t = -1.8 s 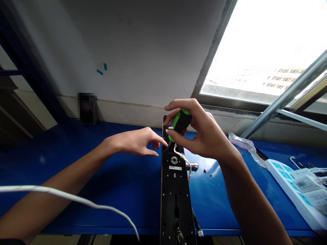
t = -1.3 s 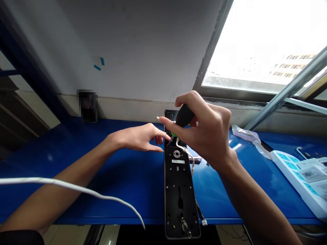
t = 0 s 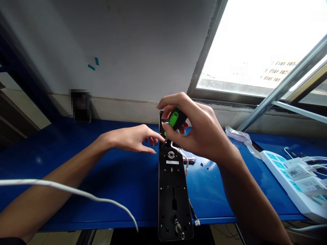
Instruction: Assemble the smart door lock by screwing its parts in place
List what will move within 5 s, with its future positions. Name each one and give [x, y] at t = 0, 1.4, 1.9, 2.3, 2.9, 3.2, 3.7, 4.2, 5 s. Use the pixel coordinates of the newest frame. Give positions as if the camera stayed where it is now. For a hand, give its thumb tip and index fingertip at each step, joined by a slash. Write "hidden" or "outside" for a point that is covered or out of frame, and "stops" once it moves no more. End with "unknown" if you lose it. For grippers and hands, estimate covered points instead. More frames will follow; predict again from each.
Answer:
green and black screwdriver: [173, 124] [176, 122] [176, 122] [176, 122] [176, 122] [174, 124] [177, 123] [178, 123] [214, 121]
left hand: [156, 154]/[161, 147] [157, 154]/[164, 146] [156, 155]/[163, 147] [155, 154]/[164, 146] [154, 154]/[164, 145] [154, 154]/[163, 146] [154, 154]/[163, 145] [155, 155]/[165, 145] [171, 155]/[172, 157]
right hand: [171, 125]/[159, 111] [171, 125]/[162, 112] [173, 126]/[163, 109] [174, 125]/[165, 106] [171, 127]/[165, 109] [175, 128]/[162, 112] [174, 129]/[164, 106] [172, 127]/[165, 109] [206, 128]/[211, 100]

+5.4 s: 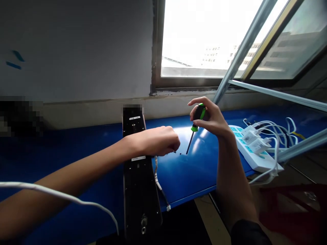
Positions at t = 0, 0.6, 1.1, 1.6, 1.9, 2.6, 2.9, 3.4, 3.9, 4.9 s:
green and black screwdriver: [196, 125] [201, 129] [200, 129] [186, 124] [154, 101] [142, 90] [138, 94] [144, 99] [142, 99] [141, 97]
left hand: [171, 152]/[174, 157] [176, 147]/[181, 153] [176, 149]/[183, 155] [156, 141]/[160, 141] [135, 138]/[139, 137] [139, 134]/[144, 129] [137, 136]/[142, 128] [135, 137]/[141, 120] [133, 138]/[141, 121] [134, 138]/[142, 123]
right hand: [194, 123]/[190, 105] [199, 127]/[193, 112] [197, 127]/[191, 112] [185, 120]/[188, 100] [147, 96]/[144, 76] [140, 89]/[133, 75] [129, 91]/[131, 90] [131, 98]/[145, 97] [136, 100]/[131, 92] [140, 102]/[130, 85]

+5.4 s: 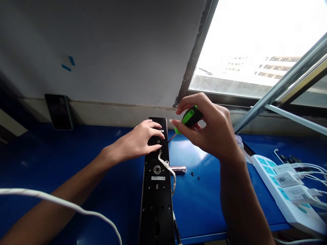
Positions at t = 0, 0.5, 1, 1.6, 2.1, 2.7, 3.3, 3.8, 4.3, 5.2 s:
green and black screwdriver: [184, 123] [184, 123] [187, 124] [188, 123] [196, 123] [216, 141] [229, 158] [229, 157] [230, 158] [227, 158]
left hand: [162, 147]/[165, 140] [164, 149]/[166, 144] [165, 150]/[166, 145] [166, 150]/[167, 144] [168, 148]/[170, 144] [179, 155]/[178, 161] [192, 169]/[196, 173] [194, 171]/[197, 174] [198, 172]/[205, 179] [193, 172]/[200, 178]
right hand: [180, 124]/[178, 112] [181, 125]/[177, 110] [183, 125]/[178, 110] [183, 125]/[179, 109] [191, 124]/[185, 109] [211, 140]/[202, 121] [222, 151]/[216, 136] [222, 149]/[217, 135] [224, 149]/[218, 135] [220, 151]/[215, 137]

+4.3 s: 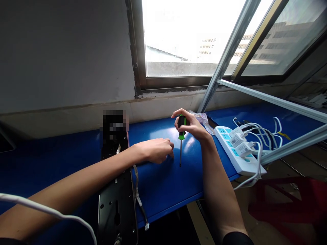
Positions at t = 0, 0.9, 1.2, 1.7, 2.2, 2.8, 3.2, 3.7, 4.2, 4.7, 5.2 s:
green and black screwdriver: [181, 136] [179, 137] [179, 137] [180, 136] [178, 136] [151, 131] [135, 145] [144, 170] [148, 171] stops
left hand: [164, 156]/[173, 160] [160, 157]/[168, 161] [161, 158]/[167, 161] [160, 159]/[167, 163] [159, 155]/[165, 158] [120, 150]/[129, 150] [115, 159]/[122, 158] [119, 169]/[122, 164] [113, 166]/[121, 158] [100, 157]/[95, 157] [96, 128]/[102, 131]
right hand: [179, 130]/[173, 118] [177, 131]/[170, 120] [177, 131]/[171, 120] [177, 132]/[171, 120] [174, 130]/[170, 119] [151, 126]/[157, 113] [135, 147]/[134, 142] [145, 170]/[144, 167] [136, 162]/[138, 161] [113, 150]/[119, 145] [115, 133]/[110, 134]

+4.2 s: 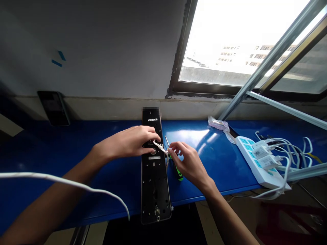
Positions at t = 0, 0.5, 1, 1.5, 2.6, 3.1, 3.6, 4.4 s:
black lock back plate: [154, 166] [154, 166] [159, 162] [206, 146] [197, 156] [197, 151] [196, 147] [199, 145]
white wrapped connector cable: [167, 157] [167, 157] [167, 157] [205, 133] [183, 165] stops
left hand: [154, 151]/[159, 146] [144, 141]/[140, 141] [147, 118]/[147, 121] [188, 125]/[181, 136] [184, 144]/[180, 144] [184, 145]/[181, 144] [185, 147]/[184, 146] [184, 134]/[178, 136]
right hand: [169, 151]/[169, 152] [154, 137]/[157, 135] [163, 124]/[158, 124] [209, 111]/[204, 106] [187, 135]/[186, 130] unknown

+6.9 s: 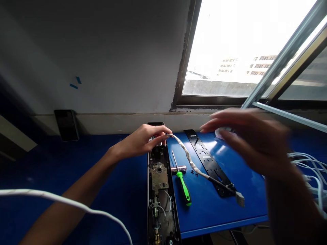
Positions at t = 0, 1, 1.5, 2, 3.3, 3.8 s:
white wrapped connector cable: [195, 167] [183, 161] [178, 156] [221, 173] [202, 155] [201, 150]
left hand: [168, 139]/[173, 138] [157, 136]/[160, 128] [156, 137]/[159, 127] [191, 136]/[193, 137] [189, 158]/[186, 155] [163, 152]/[164, 158]
right hand: [203, 137]/[194, 127] [160, 135]/[165, 141] [161, 133]/[161, 139] [196, 136]/[191, 134] [196, 152]/[196, 149] [169, 170]/[164, 161]

